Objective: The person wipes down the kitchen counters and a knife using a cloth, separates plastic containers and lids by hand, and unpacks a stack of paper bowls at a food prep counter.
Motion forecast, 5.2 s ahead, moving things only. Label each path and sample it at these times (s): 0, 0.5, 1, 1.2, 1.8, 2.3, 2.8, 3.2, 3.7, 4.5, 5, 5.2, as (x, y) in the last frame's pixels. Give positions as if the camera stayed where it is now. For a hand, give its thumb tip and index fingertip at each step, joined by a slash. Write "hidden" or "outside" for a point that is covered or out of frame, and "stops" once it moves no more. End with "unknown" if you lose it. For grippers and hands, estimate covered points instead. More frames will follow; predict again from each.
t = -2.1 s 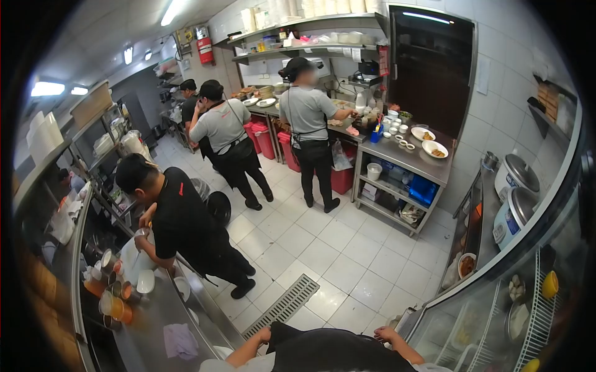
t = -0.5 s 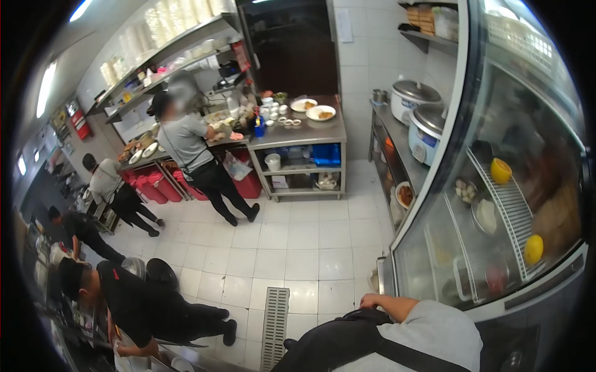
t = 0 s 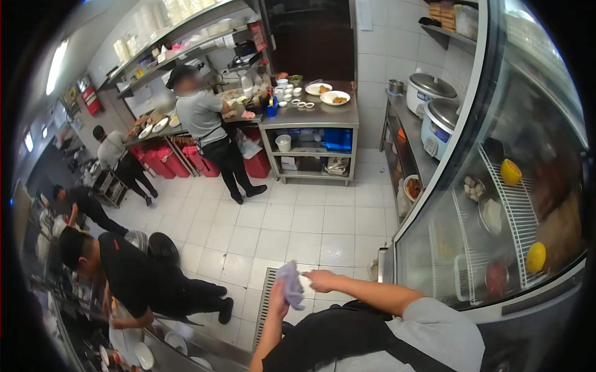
light purple cloth: (291, 284) (276, 294) outside outside outside outside (275, 302) (296, 298) outside outside stops
left hand: (281, 279)/(286, 274) (270, 283)/(267, 281) outside outside (206, 341)/(187, 342) outside (258, 295)/(264, 290) (290, 286)/(289, 284) outside (180, 368)/(172, 369) (107, 303)/(104, 295) (111, 288)/(112, 282)
right hand: (314, 286)/(311, 281) (300, 306)/(287, 293) (365, 285)/(364, 281) (377, 292)/(374, 290) (373, 286)/(375, 286) (382, 296)/(383, 295) (322, 272)/(321, 267) (296, 296)/(292, 285) (338, 286)/(338, 272) (367, 282)/(369, 280) (325, 281)/(326, 279) (309, 287)/(309, 284)

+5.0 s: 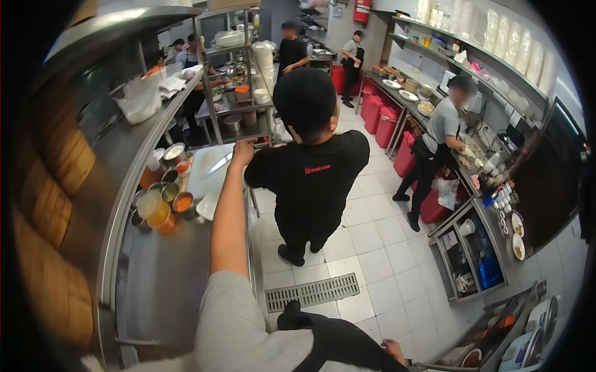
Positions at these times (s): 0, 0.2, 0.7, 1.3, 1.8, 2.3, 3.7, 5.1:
left hand: (249, 144)/(256, 137) (265, 140)/(271, 138) (275, 141)/(274, 140) (302, 296)/(303, 287) (256, 276)/(250, 263) (300, 328)/(299, 322) (358, 290)/(353, 291) (379, 325)/(371, 330)
right hand: (383, 339)/(383, 338) (375, 330)/(375, 327) (365, 368)/(364, 368) outside outside outside (410, 359)/(408, 360) (443, 314)/(441, 315)

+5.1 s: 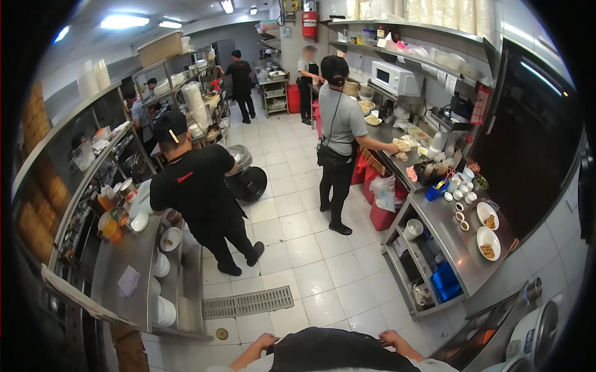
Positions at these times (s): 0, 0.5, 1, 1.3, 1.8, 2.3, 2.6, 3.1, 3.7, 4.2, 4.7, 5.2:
left hand: (279, 335)/(274, 340) (242, 336)/(239, 339) (265, 334)/(262, 336) (256, 333)/(252, 335) (255, 335)/(252, 336) (253, 334)/(251, 335) (253, 335)/(250, 338) (252, 334)/(250, 336) (281, 334)/(278, 334) (278, 338)/(274, 338) (289, 332)/(291, 333) outside
right hand: (378, 333)/(377, 334) (355, 347)/(357, 349) (360, 347)/(361, 347) (354, 347)/(357, 347) (354, 358)/(358, 356) (355, 355)/(359, 354) (354, 357)/(358, 357) (355, 357)/(360, 357) (372, 360)/(372, 360) (377, 357)/(376, 358) (379, 351)/(378, 351) (375, 340)/(375, 340)

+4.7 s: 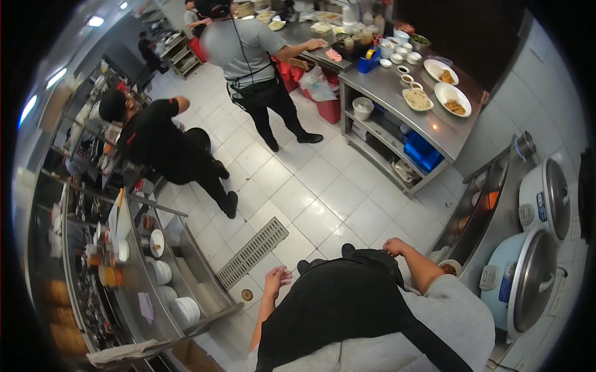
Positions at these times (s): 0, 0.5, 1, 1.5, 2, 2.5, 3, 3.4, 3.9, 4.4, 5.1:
light purple cloth: (146, 307) (146, 307) (146, 307) (146, 307) (146, 307) (146, 307) (151, 306) (138, 300) (144, 297) (135, 317) (135, 239)
left hand: (281, 266)/(285, 266) outside outside (120, 346)/(106, 344) (161, 255)/(155, 250) (160, 282)/(154, 294) (152, 301)/(150, 310) (136, 297)/(133, 304) (152, 303)/(145, 301) (142, 315)/(137, 318) (134, 247)/(135, 245)
right hand: (382, 247)/(382, 248) (373, 237)/(374, 236) (370, 235)/(371, 235) (308, 235)/(310, 233) (283, 215)/(287, 213) (238, 190)/(242, 190) (215, 210)/(219, 210) (213, 217)/(217, 215) (217, 222)/(220, 221) (207, 223)/(212, 222) (137, 237)/(142, 237)

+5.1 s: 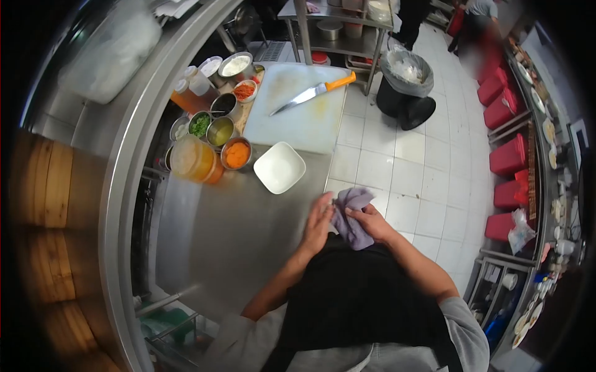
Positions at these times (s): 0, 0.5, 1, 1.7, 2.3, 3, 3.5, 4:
light purple cloth: (353, 217) (294, 116) (284, 149) (266, 165) (324, 129) (301, 120) (251, 115) (286, 78)
white square bowl: (279, 168) (278, 175) (259, 245) (239, 232) (268, 180) (273, 172) stops
orange-handled chef's knife: (314, 92) (314, 92) (314, 92) (314, 92) (314, 92) (317, 96) (393, 95) (403, 107)
left hand: (325, 208)/(321, 197) (269, 190)/(268, 189) (265, 261)/(264, 258) (244, 249)/(241, 247) (268, 201)/(266, 203) (310, 132)/(298, 120) (265, 117)/(256, 110) (288, 84)/(280, 77)
right hand: (351, 208)/(346, 203) (294, 109)/(290, 106) (277, 147)/(275, 145) (281, 162)/(272, 162) (332, 138)/(324, 123) (338, 94)/(336, 87) (415, 112)/(418, 106) (422, 130)/(427, 126)

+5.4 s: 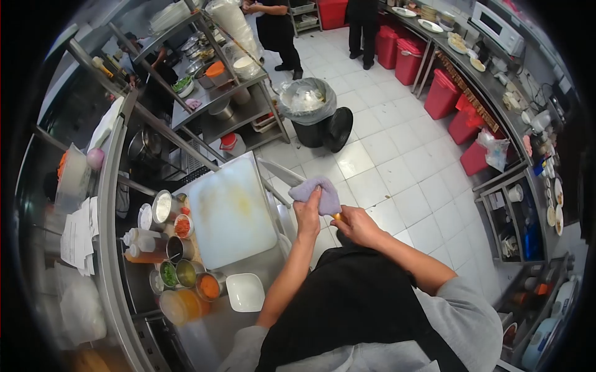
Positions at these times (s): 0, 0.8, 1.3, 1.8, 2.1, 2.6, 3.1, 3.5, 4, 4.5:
light purple cloth: (316, 194) (312, 196) (194, 203) (192, 190) (221, 195) (214, 223) (222, 239) stops
orange-handled chef's knife: (296, 181) (297, 179) (356, 178) (373, 179) (370, 194) (254, 196) (227, 206) (232, 210) stops
left hand: (316, 186)/(315, 180) (304, 186)/(305, 183) (202, 195)/(196, 196) (197, 178)/(192, 175) (225, 198)/(220, 187) (220, 231)/(206, 223) (253, 259)/(240, 251) (166, 257)/(151, 250) (153, 267)/(134, 260) (401, 220)/(398, 201)
right hand: (334, 221)/(342, 218) (335, 204)/(343, 200) (386, 199)/(393, 196) (397, 205)/(403, 201) (392, 219)/(397, 213) (286, 210)/(287, 202) (252, 218)/(252, 208) (386, 223)/(391, 215) (424, 269)/(426, 269) (436, 272)/(435, 268)

